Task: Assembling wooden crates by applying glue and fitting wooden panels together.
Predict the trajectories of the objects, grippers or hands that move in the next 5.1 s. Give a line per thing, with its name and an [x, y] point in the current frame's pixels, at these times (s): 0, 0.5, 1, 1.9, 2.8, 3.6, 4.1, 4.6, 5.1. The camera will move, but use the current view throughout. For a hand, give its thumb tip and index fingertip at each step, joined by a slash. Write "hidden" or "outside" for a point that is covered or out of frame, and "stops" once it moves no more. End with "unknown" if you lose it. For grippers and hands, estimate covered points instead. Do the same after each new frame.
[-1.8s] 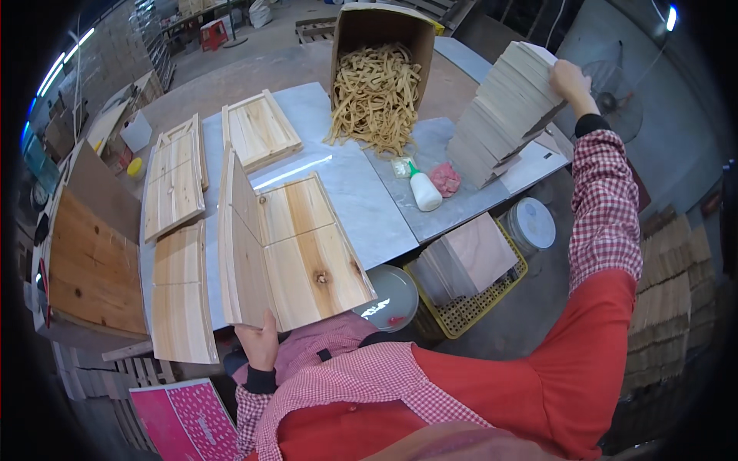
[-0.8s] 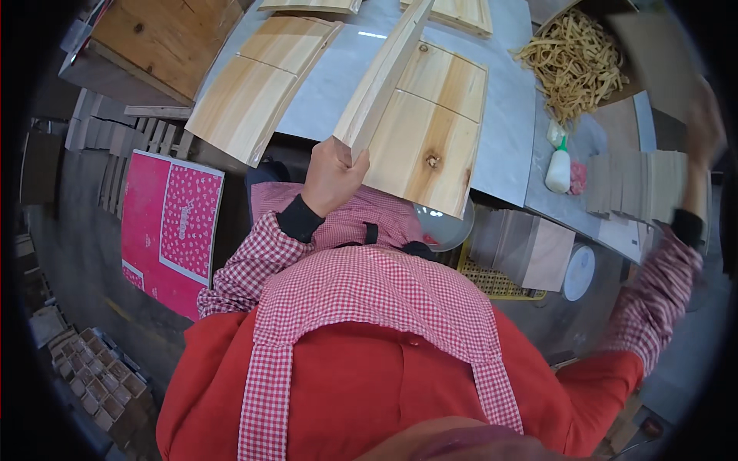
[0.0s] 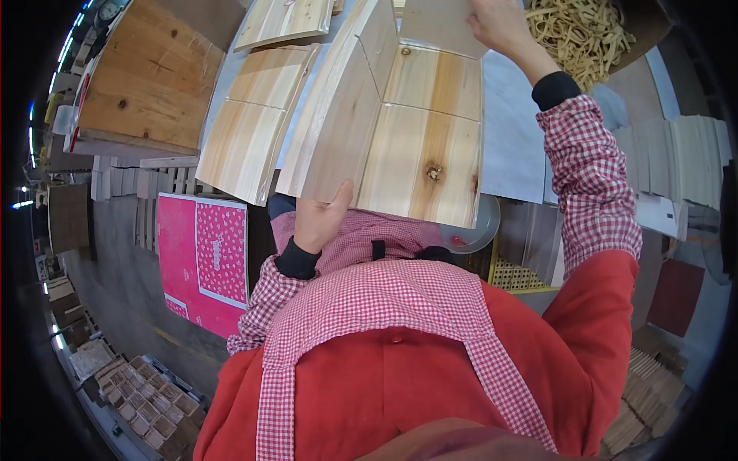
cross-braced wooden side panel: [340, 104] [337, 102] [340, 103] [363, 94] [364, 97] [358, 108] [354, 107] [353, 103] [356, 99]
pinkish plywood divider: hidden hidden hidden hidden [576, 250] [485, 143] [446, 103] [449, 95] [442, 88]
left hand: [349, 186]/[346, 170] [346, 187]/[343, 171] [349, 189]/[344, 173] [351, 199]/[345, 182] [344, 182]/[339, 173] [371, 190]/[362, 172] [361, 186]/[342, 200] [360, 193]/[350, 197] [358, 194]/[355, 188]
right hand: [476, 12]/[480, 5] [469, 14]/[471, 5] [460, 13]/outside [471, 16]/[472, 7] [581, 267]/[587, 278] [553, 133]/[557, 116] [501, 80]/[508, 69] [500, 77]/[507, 65] [464, 75]/[477, 64]

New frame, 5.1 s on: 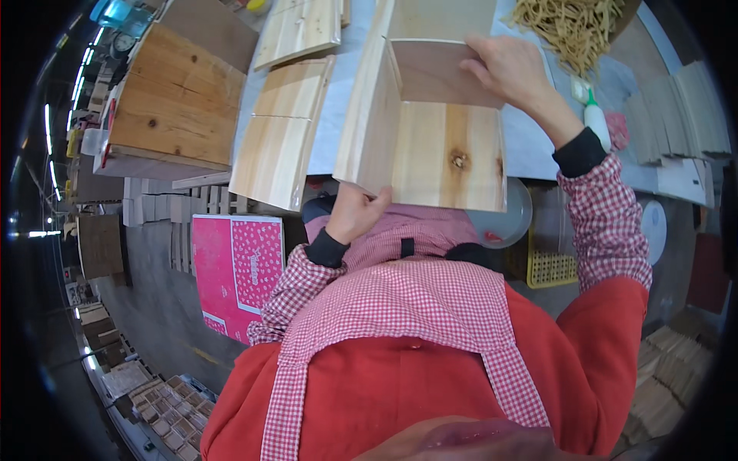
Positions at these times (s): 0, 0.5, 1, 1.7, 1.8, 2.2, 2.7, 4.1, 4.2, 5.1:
cross-braced wooden side panel: [372, 98] [370, 100] [370, 96] [367, 100] [369, 100] [368, 97] [388, 92] [388, 92] [388, 92] [344, 102]
cross-braced wooden side panel: [300, 29] [300, 29] [300, 29] [300, 29] [300, 29] [300, 29] [301, 15] [612, 8] [646, 73] [545, 115]
left hand: [387, 189]/[384, 184] [388, 190]/[386, 179] [388, 191]/[385, 182] [382, 189]/[373, 196] [388, 190]/[383, 190] [386, 190]/[385, 184] [287, 54]/[298, 53] [457, 46]/[489, 61] [392, 18]/[424, 23] outside
right hand: [467, 62]/[477, 49] [460, 58]/[474, 49] [461, 53]/[473, 43] [458, 57]/[474, 49] [462, 61]/[474, 52] [459, 61]/[470, 50] [466, 72]/[477, 56] [590, 61]/[608, 48] [632, 143]/[643, 128] [541, 182]/[552, 164]

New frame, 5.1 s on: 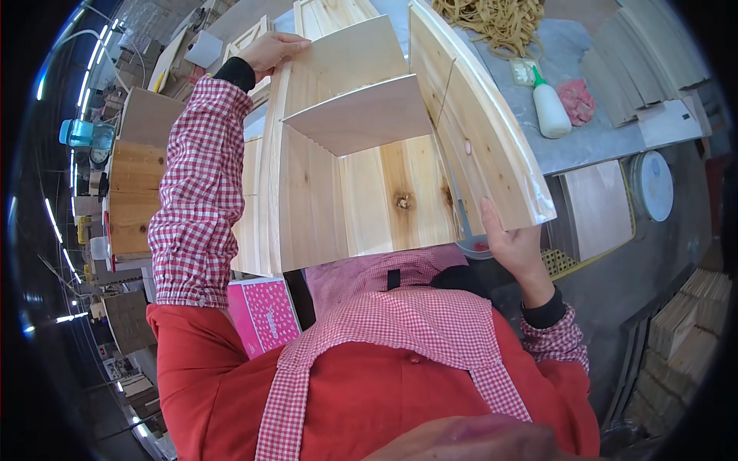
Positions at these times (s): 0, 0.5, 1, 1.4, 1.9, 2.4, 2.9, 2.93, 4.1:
cross-braced wooden side panel: [302, 161] [305, 151] [298, 158] [296, 180] [283, 194] [334, 148] [273, 206] stops
grooved wooden panel with dark knot: [395, 190] [395, 190] [395, 190] [395, 190] [395, 190] [410, 185] [420, 168] stops
small pale plywood square: [346, 62] [351, 59] [344, 62] [338, 72] [338, 72] [359, 58] [259, 132] stops
pinkish plywood divider: [363, 118] [363, 118] [363, 118] [364, 117] [360, 118] [392, 103] [336, 128] stops
cross-braced wooden side panel: [475, 127] [451, 130] [454, 130] [458, 129] [458, 131] [501, 124] [495, 96] [497, 95] [387, 306]
framed wooden panel: [250, 207] [250, 207] [250, 207] [250, 207] [250, 207] [250, 207] [254, 211] [255, 209] [299, 88]
left hand: [306, 44]/[308, 47] [311, 44]/[314, 46] [303, 53]/[303, 45] [328, 93]/[324, 88] [299, 78]/[308, 70] [341, 126]/[353, 121] [243, 261]/[239, 269] [245, 259]/[244, 263] [339, 212]/[306, 177]
right hand: [486, 203]/[496, 178] [461, 225]/[463, 206] [491, 229]/[476, 195] [458, 64]/[435, 85] [458, 71]/[442, 94] [506, 169]/[492, 158] [546, 161]/[542, 149] [549, 160]/[543, 150] [436, 172]/[375, 146]

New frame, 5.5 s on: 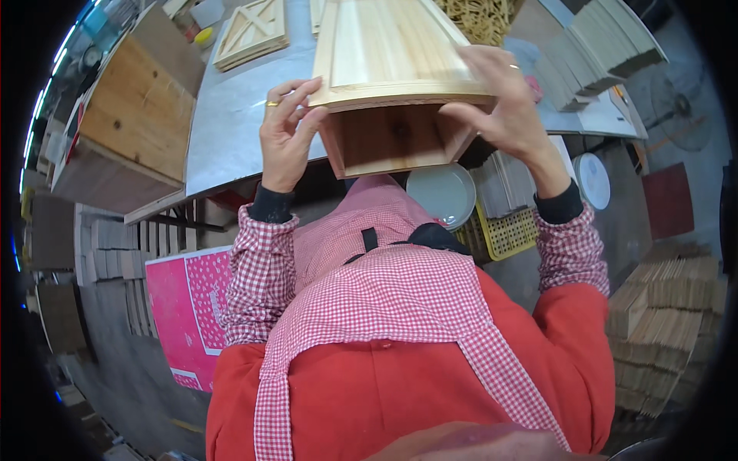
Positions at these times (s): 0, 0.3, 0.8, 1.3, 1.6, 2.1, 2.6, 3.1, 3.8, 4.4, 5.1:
grooved wooden panel with dark knot: [392, 141] [408, 141] [413, 146] [397, 143] [397, 143] [397, 143] [397, 143] [397, 143] [384, 142] [375, 140] [393, 143]
cross-braced wooden side panel: [459, 138] [481, 130] [481, 124] [475, 125] [472, 125] [466, 126] [466, 126] [466, 126] [476, 131] [473, 129] [469, 126]
framed wooden panel: [392, 44] [403, 49] [397, 56] [391, 54] [391, 54] [391, 54] [391, 54] [391, 54] [392, 49] [399, 61] [406, 50]
tan rubber band: hidden hidden hidden hidden outside [327, 24] [390, 79] [388, 176] [432, 94] [392, 68] [365, 14]
left hand: [326, 113]/[320, 83] [320, 112]/[318, 84] [303, 120]/[296, 92] [220, 182]/[223, 160] [232, 152]/[234, 140] [358, 14]/outside [298, 140]/[267, 134] [317, 200]/[316, 182] [433, 123]/[464, 96] [496, 114]/[509, 102] [354, 108]/[324, 81]
right hand: [472, 93]/[464, 55] [492, 105]/[495, 79] [493, 93]/[490, 72] [469, 44]/[471, 44] outside [374, 8]/[372, 0] [508, 80]/[521, 80] [477, 158]/[479, 158] [483, 115]/[477, 103] [452, 32]/[449, 34] [379, 10]/[380, 4]

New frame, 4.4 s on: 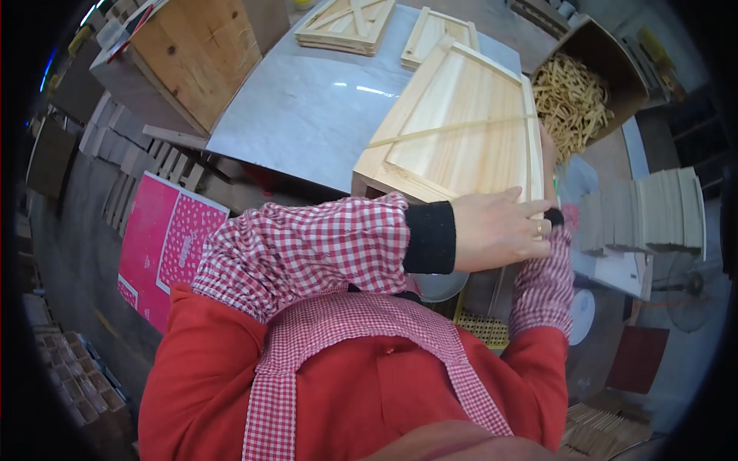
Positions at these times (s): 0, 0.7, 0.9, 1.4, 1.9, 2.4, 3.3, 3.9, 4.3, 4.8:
cross-braced wooden side panel: hidden hidden hidden [364, 197] hidden hidden hidden [331, 185] stops
grooved wooden panel with dark knot: [398, 198] [412, 220] [413, 220] [424, 231] [395, 233] [398, 226] [404, 211] stops
cross-braced wooden side panel: [487, 252] [482, 250] [485, 246] [497, 251] hidden hidden hidden [477, 231] stops
framed wooden panel: [461, 129] [471, 129] [471, 134] [466, 133] [429, 122] [428, 121] [430, 134] stops
tan rubber band: [452, 128] [460, 68] [477, 112] [461, 110] [410, 102] [411, 105] [445, 95] stops
tan rubber band: hidden hidden hidden hidden hidden [561, 93] [402, 240] [394, 231] hidden hidden
left hand: [519, 249]/[538, 242] [387, 181]/[374, 132] [376, 181]/[379, 127] [350, 175]/[362, 126] [301, 178]/[297, 130] [306, 181]/[296, 130] [319, 254]/[294, 233] [302, 216]/[315, 202] [300, 199]/[318, 185] [332, 52]/[342, 66]
right hand: [526, 126]/[523, 126] [469, 79]/[474, 71] [536, 102]/[535, 107] [520, 236]/[546, 208] [544, 152]/[554, 143] [570, 90]/[572, 93] [480, 270]/[484, 272] [479, 243]/[482, 249] [473, 231]/[477, 235] [539, 121]/[529, 110]

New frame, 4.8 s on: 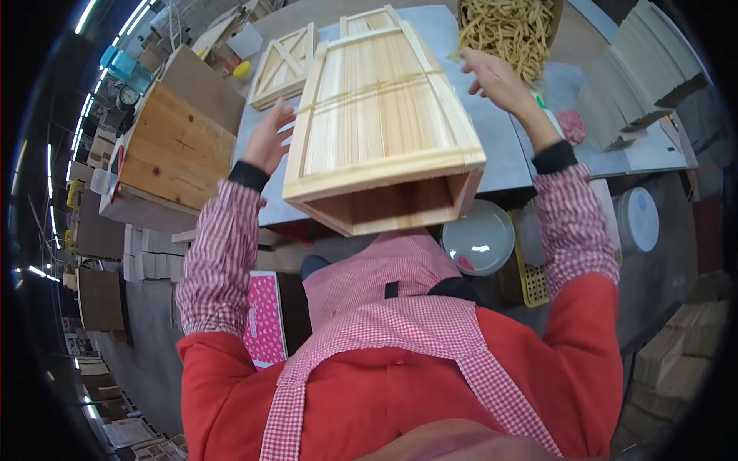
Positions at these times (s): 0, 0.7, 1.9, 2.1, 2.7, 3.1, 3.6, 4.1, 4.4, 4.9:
cross-braced wooden side panel: [325, 213] [324, 225] hidden hidden hidden hidden [214, 153] [203, 176] [219, 161] [243, 135]
small pale plywood square: hidden hidden [276, 40] [270, 40] [263, 37] [271, 41] [322, 13] [309, 12] [325, 8] [326, 12]
cross-braced wooden side panel: [466, 190] [466, 196] [393, 79] [374, 76] [384, 57] hidden hidden hidden hidden hidden
framed wooden panel: [375, 104] [374, 115] [322, 127] [318, 129] [336, 123] [271, 150] [321, 134] [328, 133] [338, 127] [353, 127]
tan rubber band: [369, 89] [371, 97] [352, 157] [344, 157] [339, 134] [258, 182] [315, 165] [322, 149] [337, 123] [345, 124]
left hand: [279, 105]/[296, 110] [329, 66]/[321, 90] [240, 134]/[232, 134] [290, 48]/[268, 1] [370, 31]/[363, 23] [217, 70]/[209, 51] [303, 116]/[311, 128] [279, 85]/[276, 90] [298, 110]/[297, 110] [311, 124]/[312, 111]
right hand: [470, 53]/[463, 50] [398, 44]/[416, 61] [400, 87]/[407, 62] [401, 102]/[398, 118] [402, 112]/[405, 120] [359, 24]/[361, 9] outside outside outside outside

